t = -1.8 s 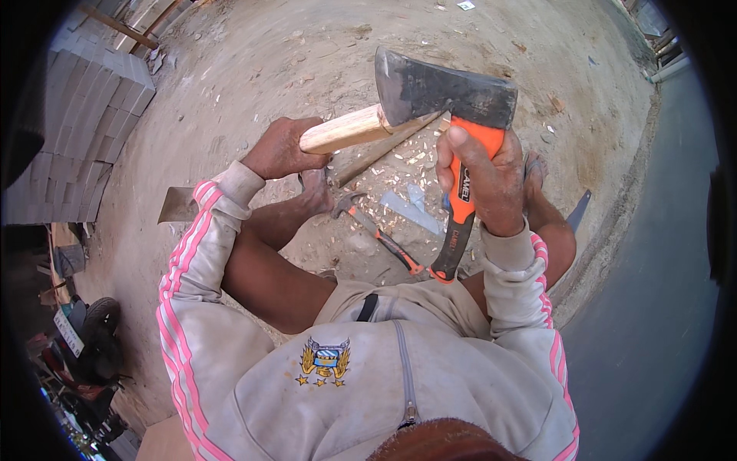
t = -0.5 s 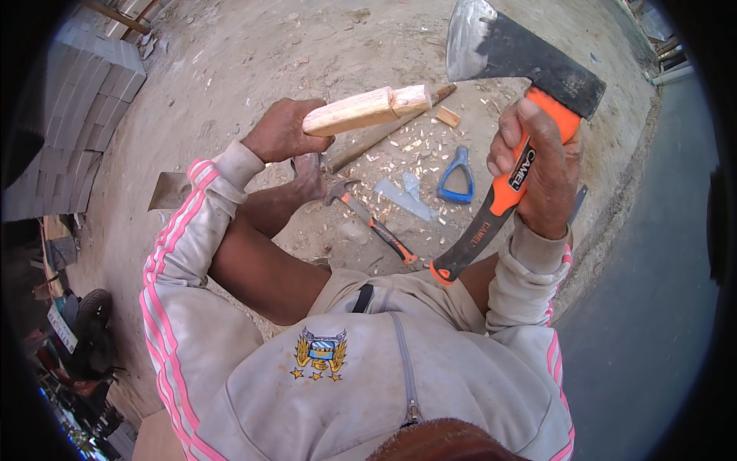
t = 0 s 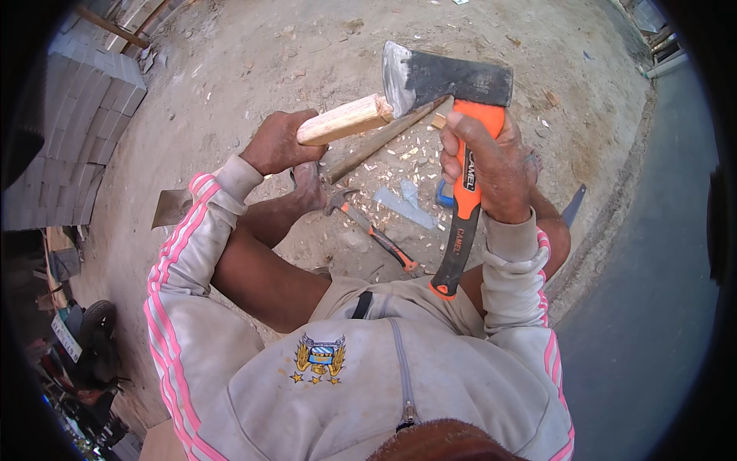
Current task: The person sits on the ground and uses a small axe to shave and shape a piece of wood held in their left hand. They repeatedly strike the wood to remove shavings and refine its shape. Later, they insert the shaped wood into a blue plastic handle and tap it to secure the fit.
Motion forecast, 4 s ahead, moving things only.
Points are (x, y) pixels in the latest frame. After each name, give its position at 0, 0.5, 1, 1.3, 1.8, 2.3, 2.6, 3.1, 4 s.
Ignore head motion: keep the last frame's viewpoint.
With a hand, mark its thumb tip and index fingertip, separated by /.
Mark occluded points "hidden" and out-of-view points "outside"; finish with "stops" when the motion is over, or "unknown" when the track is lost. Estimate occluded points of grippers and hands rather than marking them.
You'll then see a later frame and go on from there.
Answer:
small axe with orange and black handle: (474, 127) (526, 125) (473, 127) (527, 127) (475, 137) (486, 134) (473, 135) (470, 130) (450, 201)
left hand: (322, 148)/(318, 132) (323, 149)/(321, 131) (323, 148)/(319, 131) (324, 152)/(323, 134) (325, 153)/(321, 137) (326, 154)/(323, 136) (325, 150)/(325, 133) (327, 145)/(321, 127) (323, 167)/(330, 151)
right hand: (462, 112)/(462, 119) (485, 110)/(483, 115) (462, 115)/(462, 118) (486, 116)/(483, 120) (456, 125)/(458, 129) (466, 123)/(465, 128) (457, 127)/(456, 130) (460, 119)/(460, 122) (437, 215)/(454, 203)

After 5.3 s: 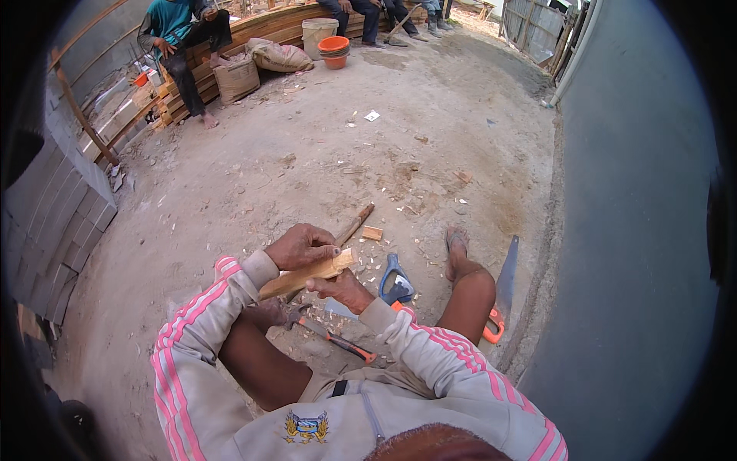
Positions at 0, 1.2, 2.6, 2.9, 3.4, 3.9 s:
small axe with orange and black handle: (400, 305) (400, 305) (394, 309) (396, 308) (392, 230) (359, 231)
shovel with pale wooden shaft: (290, 281) (279, 283) (167, 221) (226, 262) (229, 215) (218, 249)
left hand: (335, 252)/(334, 251) (307, 223)/(303, 215) (188, 217)/(171, 191) (239, 281)/(240, 250) (243, 227)/(231, 214) (244, 236)/(227, 226)
right hand: (308, 280)/(311, 268) (306, 285)/(307, 277) (391, 321)/(406, 304) (395, 320)/(405, 307) (380, 234)/(384, 226) (358, 220)/(364, 199)

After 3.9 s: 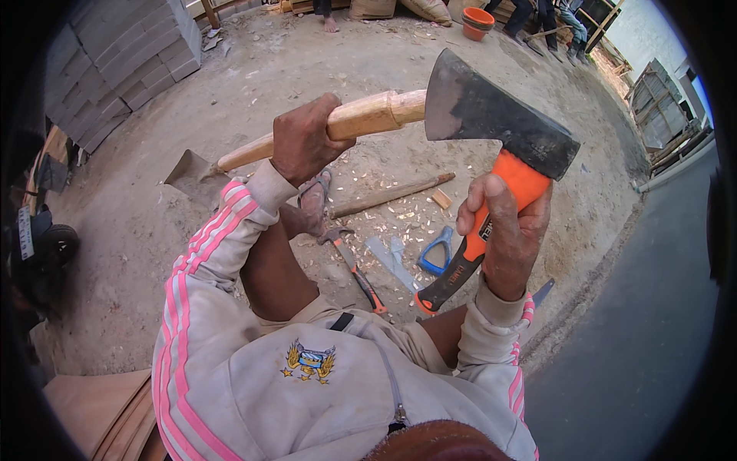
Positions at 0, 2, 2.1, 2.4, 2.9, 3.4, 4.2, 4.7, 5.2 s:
small axe with orange and black handle: (515, 184) (484, 174) (490, 176) (501, 175) (537, 183) (506, 179) (523, 176) (495, 170) (486, 171)
shovel with pale wooden shaft: (317, 130) (328, 143) stops
left hand: (350, 131)/(339, 113) (359, 150)/(352, 129) (358, 151)/(352, 131) (359, 152)/(352, 131) (361, 152)/(356, 131) (357, 155)/(351, 135) (360, 153)/(354, 129) stops
right hand: (501, 176)/(510, 161) (466, 170)/(475, 166) (465, 170)/(473, 166) (479, 169)/(486, 167) (502, 172)/(505, 173) (483, 171)/(487, 172) (490, 171)/(498, 162) (467, 164)/(477, 157) (450, 168)/(462, 154)

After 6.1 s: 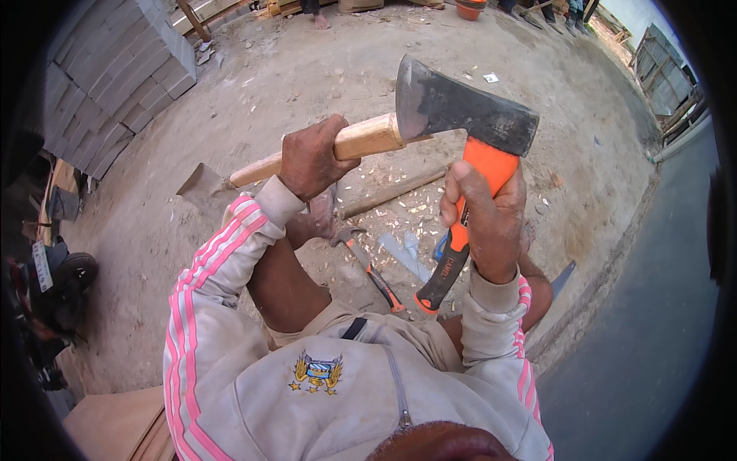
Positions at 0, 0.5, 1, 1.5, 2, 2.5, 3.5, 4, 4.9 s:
small axe with orange and black handle: (488, 168) (535, 188) (477, 179) (520, 187) (516, 187) (500, 191) (512, 190) (518, 194) (535, 191)
shovel with pale wooden shaft: (322, 149) (331, 153) (329, 155) (328, 156) (333, 155) (330, 157) (333, 158) stops
left hand: (356, 153)/(345, 132) (364, 157)/(354, 135) (361, 160)/(351, 137) (362, 160)/(351, 137) (365, 162)/(357, 139) (363, 160)/(353, 137) (363, 163)/(354, 141) stops
right hand: (459, 161)/(467, 151) (497, 179)/(510, 173) (446, 182)/(462, 161) (489, 181)/(498, 174) (481, 182)/(497, 168) (475, 183)/(482, 179) (485, 181)/(498, 172) (475, 189)/(496, 168) (492, 182)/(515, 157)

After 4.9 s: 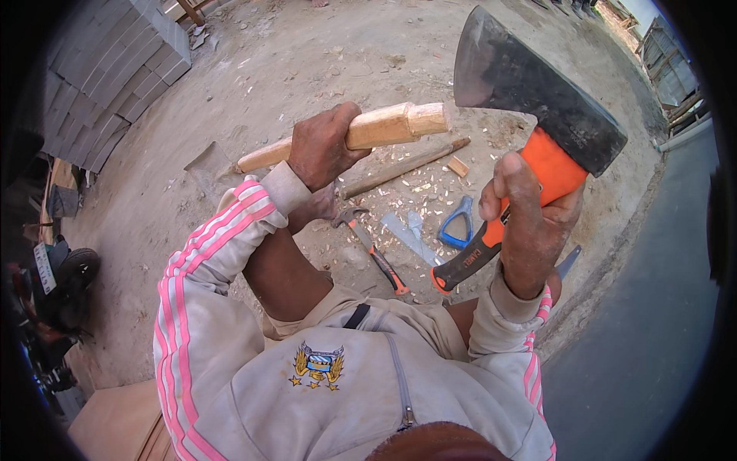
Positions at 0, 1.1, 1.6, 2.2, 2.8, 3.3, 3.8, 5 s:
small axe with orange and black handle: (547, 171) (499, 173) (531, 179) (525, 174) (519, 179) (476, 174) (482, 186) (452, 254)
shovel with pale wooden shaft: (334, 137) (334, 139) (334, 139) (333, 138) (330, 143) (331, 146) (344, 154) (377, 133)
left hand: (364, 144)/(355, 120) (364, 149)/(352, 123) (364, 147)/(352, 123) (364, 147)/(355, 123) (362, 153)/(352, 128) (361, 156)/(351, 131) (367, 167)/(366, 140) (397, 134)/(396, 108)
right hand: (502, 160)/(525, 134) (468, 166)/(485, 145) (477, 168)/(492, 152) (488, 163)/(499, 150) (482, 168)/(493, 156) (448, 175)/(462, 152) (457, 187)/(467, 161) (440, 261)/(461, 254)

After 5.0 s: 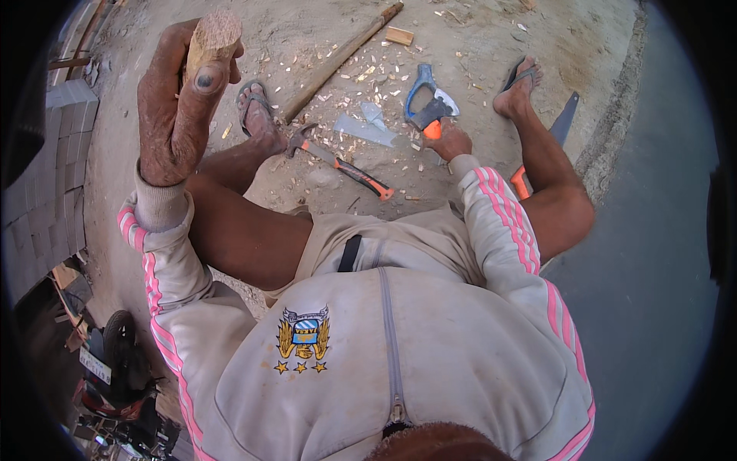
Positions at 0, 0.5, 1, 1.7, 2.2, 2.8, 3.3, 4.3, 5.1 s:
small axe with orange and black handle: (433, 130) (460, 147) (449, 158) stops
shovel with pale wooden shaft: (203, 75) (224, 89) (239, 122) (248, 105) (289, 101) (309, 110) (309, 103) (230, 100) (231, 158)
blue plastic D-shaped handle: (421, 95) (421, 95) (421, 95) (434, 49) (520, 88) (471, 97) (456, 89) (172, 218) (192, 377)
left hand: (210, 65)/(226, 22) (175, 63)/(230, 31) (226, 71)/(258, 34) (294, 100)/(290, 47) (334, 112)/(341, 58) (363, 132)/(355, 70) (378, 132)/(354, 62) (257, 127)/(264, 94) (260, 179)/(255, 145)
right hand: (421, 143)/(443, 128) (455, 159)/(470, 146) (437, 122)/(454, 118) (466, 40)/(473, 24) outside outside outside unknown

